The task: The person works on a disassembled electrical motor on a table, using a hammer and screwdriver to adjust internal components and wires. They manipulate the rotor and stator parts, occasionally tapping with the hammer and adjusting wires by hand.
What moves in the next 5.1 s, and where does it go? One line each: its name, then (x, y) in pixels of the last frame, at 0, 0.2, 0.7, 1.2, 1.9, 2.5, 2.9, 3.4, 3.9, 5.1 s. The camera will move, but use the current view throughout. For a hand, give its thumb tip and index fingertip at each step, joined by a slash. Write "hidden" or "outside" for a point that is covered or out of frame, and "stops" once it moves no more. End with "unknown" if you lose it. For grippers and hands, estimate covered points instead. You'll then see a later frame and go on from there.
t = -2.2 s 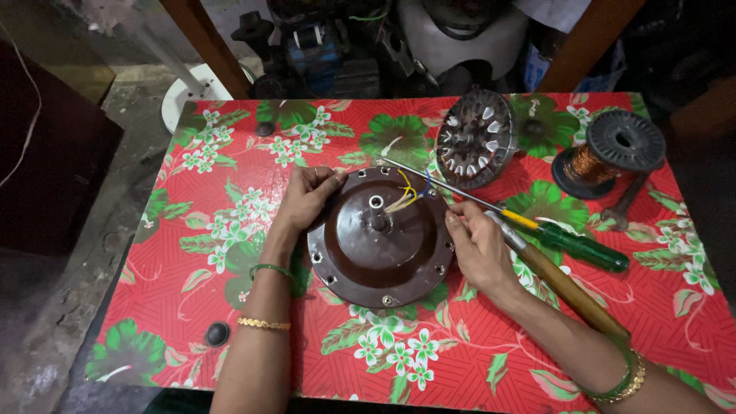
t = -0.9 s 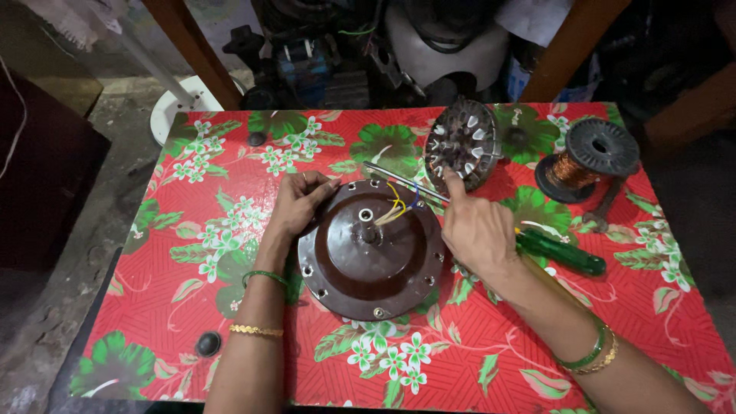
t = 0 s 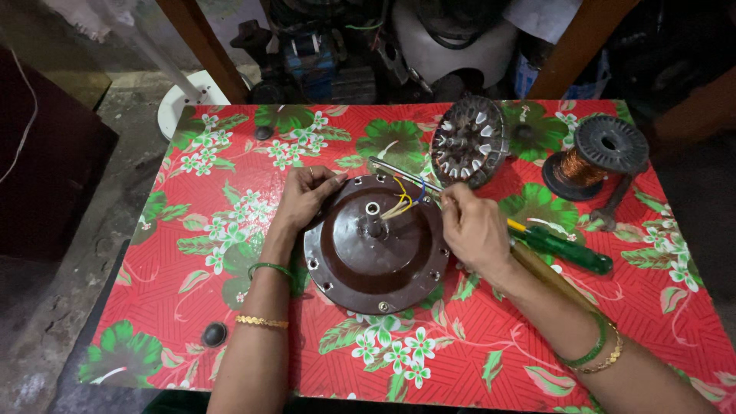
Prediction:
right hand: (446, 198)/(445, 195) (440, 199)/(439, 195) (437, 190)/(443, 179) (497, 286)/(435, 304) (541, 299)/(464, 334) (540, 251)/(467, 299) (532, 245)/(464, 293) (454, 186)/(443, 179) (433, 206)/(435, 195) (455, 191)/(440, 175)

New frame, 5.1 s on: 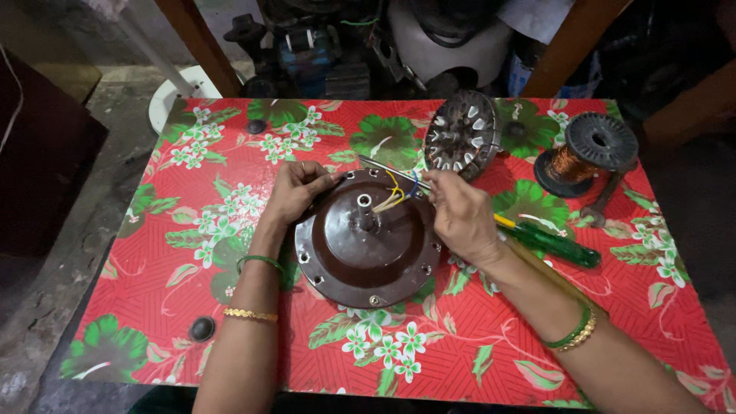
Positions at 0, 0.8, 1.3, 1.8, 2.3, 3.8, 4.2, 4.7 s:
right hand: (444, 188)/(430, 172) (426, 184)/(428, 181) (460, 167)/(475, 152) (480, 170)/(511, 141) (486, 177)/(492, 178) (515, 149)/(519, 117) (501, 159)/(496, 157) (501, 145)/(503, 149)

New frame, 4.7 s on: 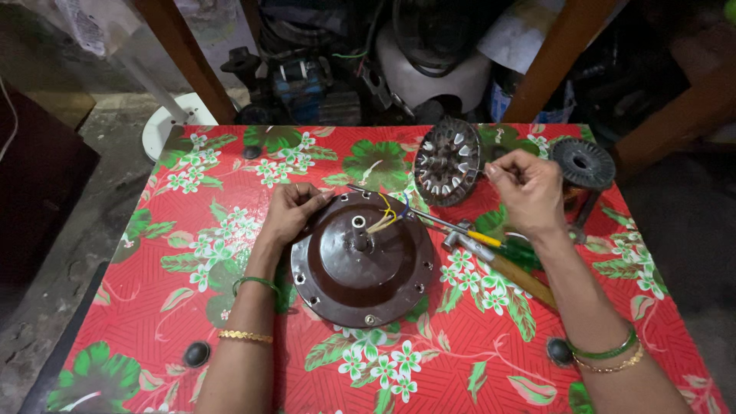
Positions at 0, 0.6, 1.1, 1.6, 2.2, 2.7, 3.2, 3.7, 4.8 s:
right hand: (486, 167)/(488, 170) (503, 217)/(511, 221) (488, 206)/(483, 179) (502, 167)/(502, 168) (493, 208)/(488, 207) (504, 211)/(500, 195) (472, 199)/(476, 205) (493, 207)/(490, 205) (463, 205)/(461, 202)

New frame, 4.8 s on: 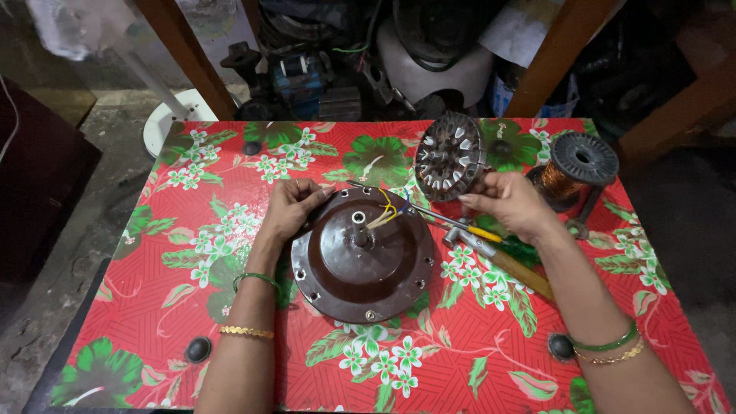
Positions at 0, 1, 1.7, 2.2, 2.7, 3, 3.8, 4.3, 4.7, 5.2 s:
left hand: (329, 190)/(327, 202) (328, 191)/(326, 202) (329, 191)/(327, 201) (328, 190)/(326, 202) (329, 190)/(326, 201) (328, 190)/(326, 201) (330, 191)/(327, 202) (327, 192)/(325, 202) (364, 194)/(362, 178) (389, 192)/(400, 215)
right hand: (464, 200)/(462, 198) (533, 220)/(532, 219) (483, 188)/(481, 194) (495, 168)/(498, 175) (483, 169)/(483, 168) (491, 223)/(493, 223) (478, 194)/(480, 201) (488, 165)/(489, 170) (454, 220)/(465, 192) (428, 233)/(422, 212)

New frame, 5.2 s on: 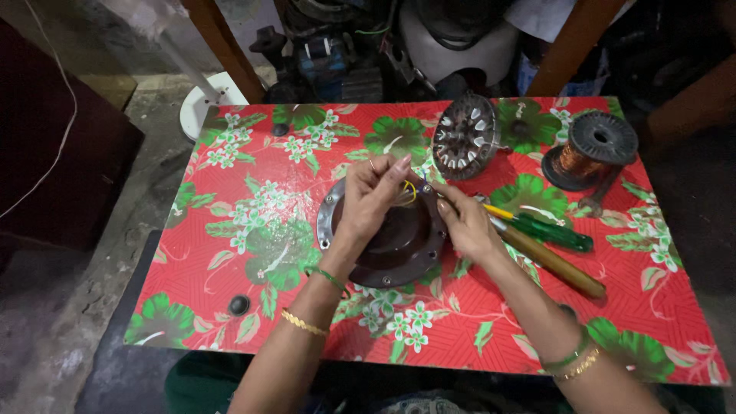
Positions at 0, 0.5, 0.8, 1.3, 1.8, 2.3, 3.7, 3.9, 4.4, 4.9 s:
brown round fan motor housing with wires: (382, 229) (378, 224) (377, 206) (383, 208) (388, 214) (369, 202) (391, 216) (394, 214) (388, 216) (388, 217)
left hand: (400, 161)/(411, 183) (364, 138)/(391, 155) (352, 114)/(383, 139) (371, 118)/(400, 145) (378, 129)/(403, 154) (350, 113)/(379, 141) (389, 136)/(416, 158) (376, 117)/(397, 134) (339, 149)/(349, 149) (362, 165)/(359, 172)
right hand: (438, 204)/(433, 184) (442, 228)/(442, 206) (451, 258)/(435, 245) (484, 233)/(470, 226) (472, 211)/(462, 205) (423, 274)/(421, 264) (472, 209)/(457, 213) (469, 213)/(459, 212) (448, 207)/(448, 201) (445, 206)/(454, 192)

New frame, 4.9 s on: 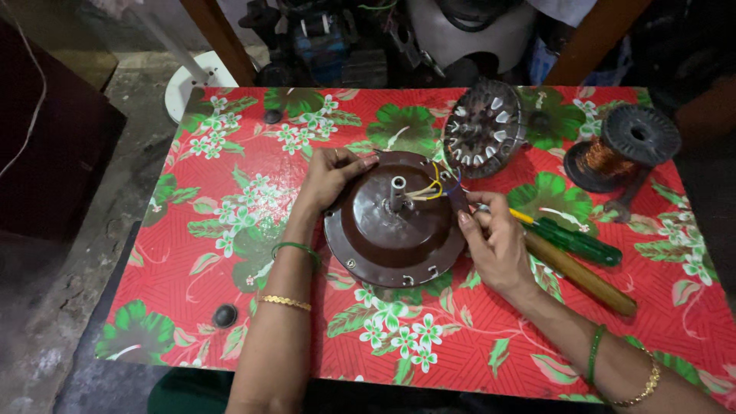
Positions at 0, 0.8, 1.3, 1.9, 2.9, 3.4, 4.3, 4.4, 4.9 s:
brown round fan motor housing with wires: (396, 220) (395, 222) (396, 215) (377, 204) (398, 202) (401, 217) (393, 212) stops
left hand: (369, 164)/(366, 170) (392, 128)/(426, 148) (387, 124)/(410, 167) (352, 95)/(383, 146) (386, 94)/(413, 145) (399, 125)/(420, 167) (359, 153)/(355, 174) (359, 154)/(358, 173) (357, 152)/(358, 168)
right hand: (463, 215)/(473, 198) (467, 214)/(469, 192) (462, 184)/(459, 163) (450, 289)/(434, 286) (461, 272)/(466, 298) (461, 272)/(464, 295) (467, 195)/(471, 180) (467, 196)/(469, 180) (472, 199)/(469, 179)

